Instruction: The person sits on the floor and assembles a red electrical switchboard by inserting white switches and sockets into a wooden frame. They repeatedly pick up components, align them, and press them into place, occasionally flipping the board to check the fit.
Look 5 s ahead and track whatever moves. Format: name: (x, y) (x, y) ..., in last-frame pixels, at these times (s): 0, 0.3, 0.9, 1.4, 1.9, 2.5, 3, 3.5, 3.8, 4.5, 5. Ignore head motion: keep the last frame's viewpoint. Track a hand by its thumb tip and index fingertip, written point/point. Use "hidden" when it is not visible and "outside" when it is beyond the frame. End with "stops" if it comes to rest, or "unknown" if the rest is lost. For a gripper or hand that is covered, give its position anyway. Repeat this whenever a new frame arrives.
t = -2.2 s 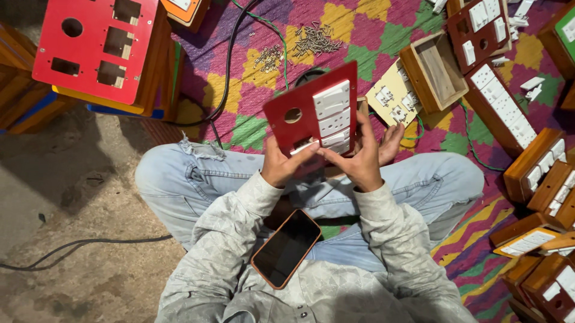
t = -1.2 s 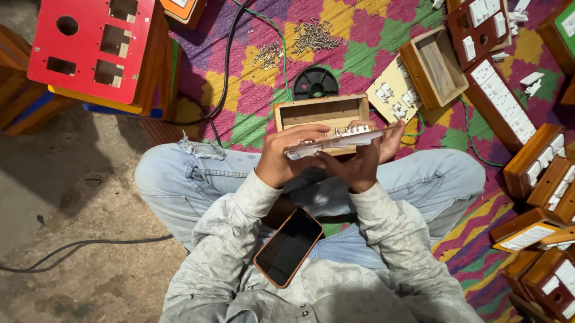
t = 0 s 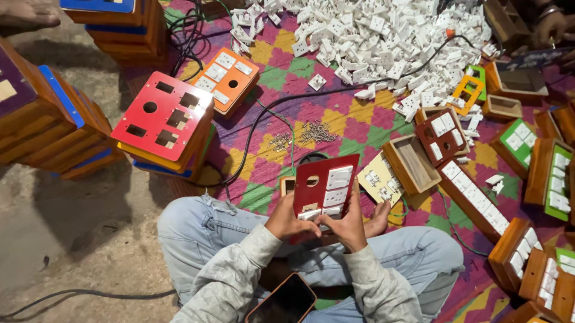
red switchboard panel with white switches and sockets: (323, 191) (326, 190) (329, 192) (328, 193) (327, 194) (327, 185) (318, 181) (313, 182) (315, 182) (310, 187) (305, 191)
left hand: (321, 235)/(316, 193) (325, 237)/(321, 195) (332, 221)/(323, 186) (331, 219)/(319, 180) (331, 219)/(320, 184) (324, 203)/(322, 184) (319, 198)/(313, 180) (315, 199)/(309, 182) (316, 199)/(309, 181) (309, 204)/(303, 186) (303, 204)/(301, 190)
right hand: (317, 217)/(340, 180) (316, 219)/(349, 176) (321, 208)/(342, 179) (323, 211)/(348, 177) (323, 211)/(339, 182) (326, 200)/(357, 178) (322, 202)/(326, 198) (319, 203)/(321, 196) (320, 202)/(323, 197) (316, 208)/(319, 204) (310, 209)/(316, 202)

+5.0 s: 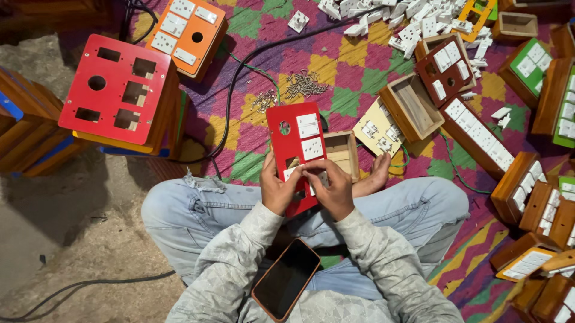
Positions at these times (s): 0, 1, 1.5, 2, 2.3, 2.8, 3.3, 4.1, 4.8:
red switchboard panel with white switches and sockets: (298, 154) (301, 164) (268, 150) (266, 150) (270, 153) stops
left hand: (298, 168)/(294, 153) (299, 174)/(298, 162) (271, 159)/(262, 145) (271, 158)/(262, 149) (275, 160)/(266, 149) stops
right hand: (306, 172)/(311, 164) (309, 187)/(312, 177) (328, 126)/(336, 115) (320, 78)/(325, 66) (316, 92)/(314, 87) (314, 95)/(309, 80) (329, 88)/(326, 85) (314, 92)/(317, 89) (326, 103)/(317, 91)

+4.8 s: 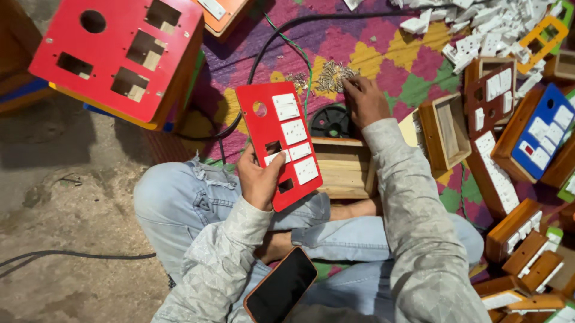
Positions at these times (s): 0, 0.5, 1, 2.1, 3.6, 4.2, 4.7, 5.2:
red switchboard panel with white switches and sockets: (279, 144) (277, 144) (278, 146) (279, 146) (296, 129) (299, 128) (302, 124) (309, 123)
left hand: (284, 153)/(276, 140) (281, 155)/(273, 140) (282, 155)/(275, 141) (284, 156)/(277, 143) (295, 149)/(287, 134) (299, 150)/(292, 135) (303, 153)/(294, 135) (305, 156)/(298, 136)
right hand: (349, 98)/(343, 82) (346, 95)/(341, 85) (332, 91)/(335, 84) (334, 91)/(337, 86) (344, 77)/(349, 72) (352, 125)/(351, 118) (317, 159)/(314, 150) (314, 158)/(334, 134)

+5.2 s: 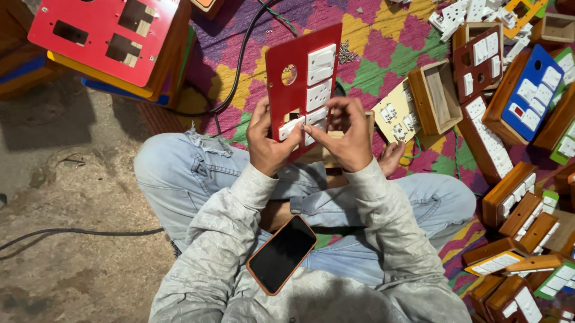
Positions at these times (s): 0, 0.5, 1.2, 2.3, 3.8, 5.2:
red switchboard panel with white switches and sockets: (302, 93) (300, 96) (297, 101) (301, 101) (310, 189) (258, 133)
left hand: (300, 125)/(291, 106) (299, 125)/(291, 106) (296, 126)/(289, 106) (298, 125)/(291, 106) (297, 234)/(324, 199) (232, 154)/(253, 139)
right hand: (309, 130)/(327, 104) (309, 130)/(327, 83) (305, 131)/(321, 84) (305, 127)/(320, 87) (345, 150)/(331, 142) (303, 71)/(305, 68)

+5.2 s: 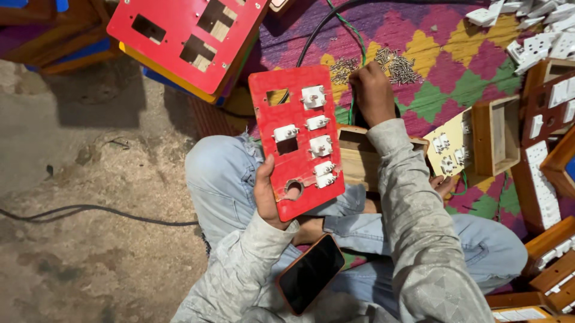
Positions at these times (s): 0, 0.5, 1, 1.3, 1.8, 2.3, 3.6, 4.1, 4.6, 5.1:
red switchboard panel with white switches and sockets: (297, 142) (323, 142) (360, 151) (362, 155) (365, 157) (365, 159) (360, 152) (363, 153) (366, 154) (377, 158)
left hand: (269, 158)/(291, 146) (289, 147)/(314, 144) (324, 149)/(347, 150) (316, 151)/(341, 152) (320, 155)/(342, 155) (322, 156)/(344, 157) (313, 148)/(340, 143) (314, 150)/(342, 143) (319, 154)/(349, 152) (340, 167)/(365, 154)
right hand: (352, 81)/(355, 79) (392, 88)/(394, 84) (384, 159)/(388, 150) (371, 160)/(377, 152) (369, 159)/(379, 151) (368, 160)/(381, 155) (352, 175)/(367, 156) (357, 176)/(375, 149) (358, 179)/(374, 150) (372, 186)/(389, 156)

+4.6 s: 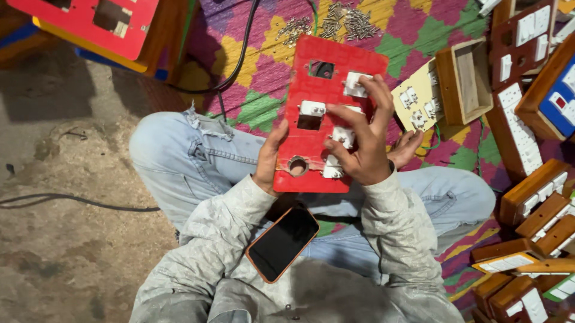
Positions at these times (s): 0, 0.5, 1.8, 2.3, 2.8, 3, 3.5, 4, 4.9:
red switchboard panel with white switches and sockets: (329, 115) (338, 116) (335, 116) (334, 114) (335, 114) (335, 113) (282, 96) (259, 95) (293, 92)
left hand: (282, 121)/(314, 116) (302, 130)/(328, 116) (298, 128)/(327, 123) (290, 124)/(317, 118) (299, 124)/(303, 104) (299, 125)/(305, 108) (253, 107)/(252, 95) (233, 108)/(231, 93) (275, 111)/(271, 93)
right hand: (322, 140)/(334, 109) (335, 145)/(349, 112) (332, 145)/(343, 111) (388, 116)/(411, 82) (381, 104)/(368, 93) (379, 103)/(368, 93) (382, 69)/(372, 68) (305, 48)/(306, 40) (309, 96)/(311, 87)

